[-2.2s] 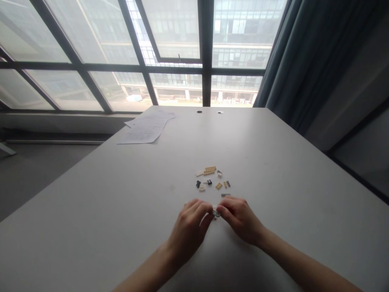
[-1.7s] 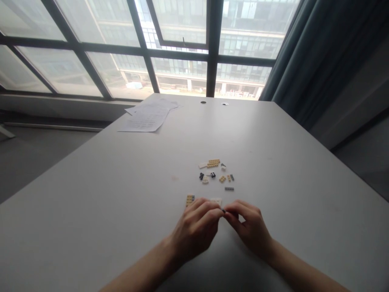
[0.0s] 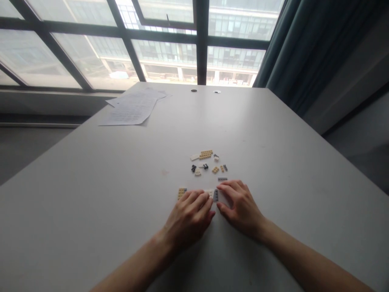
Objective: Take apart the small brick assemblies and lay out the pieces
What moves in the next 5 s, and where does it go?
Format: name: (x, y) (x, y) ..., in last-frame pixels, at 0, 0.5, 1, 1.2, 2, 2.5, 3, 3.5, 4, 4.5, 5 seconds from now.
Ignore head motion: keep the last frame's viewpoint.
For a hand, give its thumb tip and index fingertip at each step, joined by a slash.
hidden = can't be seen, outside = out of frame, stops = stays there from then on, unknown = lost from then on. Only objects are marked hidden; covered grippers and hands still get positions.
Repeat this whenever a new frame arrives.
gray 1x4 brick: (222, 179) (222, 179) (222, 179) (222, 179) (228, 185) (225, 188) hidden hidden hidden hidden (214, 205)
left hand: (213, 209)/(216, 202) (213, 210)/(215, 204) (213, 210)/(216, 205) (212, 209)/(216, 203) (214, 213)/(218, 208) (214, 214)/(218, 209) (211, 211)/(215, 211) (212, 211)/(214, 213) (212, 211)/(214, 212) (212, 210)/(214, 212) (211, 207)/(212, 206)
right hand: (220, 202)/(216, 189) (218, 201)/(215, 192) (218, 200)/(215, 192) (218, 201)/(215, 191) (230, 183)/(230, 186) (227, 186)/(226, 191) (218, 204)/(215, 207) (217, 207)/(214, 207) (217, 207)/(213, 208) (217, 207)/(213, 209) (219, 205)/(215, 206)

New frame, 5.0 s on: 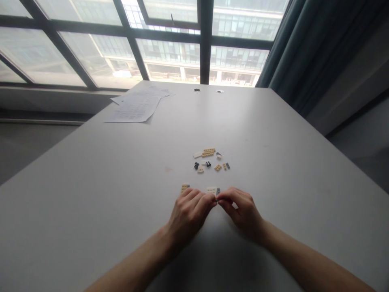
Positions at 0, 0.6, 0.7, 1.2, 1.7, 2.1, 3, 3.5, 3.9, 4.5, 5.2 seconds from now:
gray 1x4 brick: (217, 201) (218, 199) (218, 199) (218, 208) (216, 215) (226, 189) (225, 191) (222, 192) (227, 187) (223, 189) (223, 190)
left hand: (214, 203)/(215, 202) (212, 201)/(213, 202) (214, 203)/(213, 202) (214, 206)/(215, 206) (213, 211)/(212, 219) (218, 214)/(219, 212) stops
right hand: (221, 201)/(218, 203) (223, 204)/(221, 203) (223, 205)/(222, 202) (219, 213)/(221, 213) (219, 222)/(214, 209) (224, 194)/(226, 186) (229, 194)/(224, 187) (226, 197)/(223, 190) (228, 191)/(231, 187) (228, 190)/(231, 191) (228, 190)/(231, 191)

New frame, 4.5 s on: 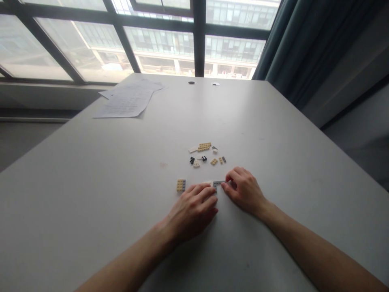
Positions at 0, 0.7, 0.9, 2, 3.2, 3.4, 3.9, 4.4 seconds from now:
right hand: (224, 183)/(227, 184) (224, 183)/(227, 184) (224, 183)/(228, 184) (225, 182)/(226, 181) (228, 183)/(218, 180) (232, 179)/(222, 176) (232, 182)/(224, 178) (226, 188)/(219, 183)

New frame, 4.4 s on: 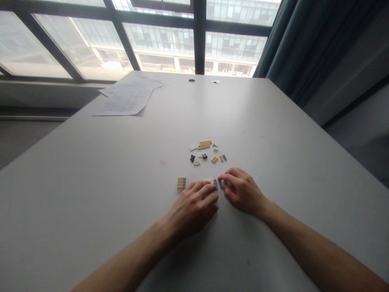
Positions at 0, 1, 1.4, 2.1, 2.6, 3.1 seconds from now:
left hand: (215, 205)/(217, 202) (216, 205)/(218, 202) (215, 206)/(218, 202) (216, 204)/(218, 201) (214, 203)/(218, 199) (190, 159)/(193, 152)

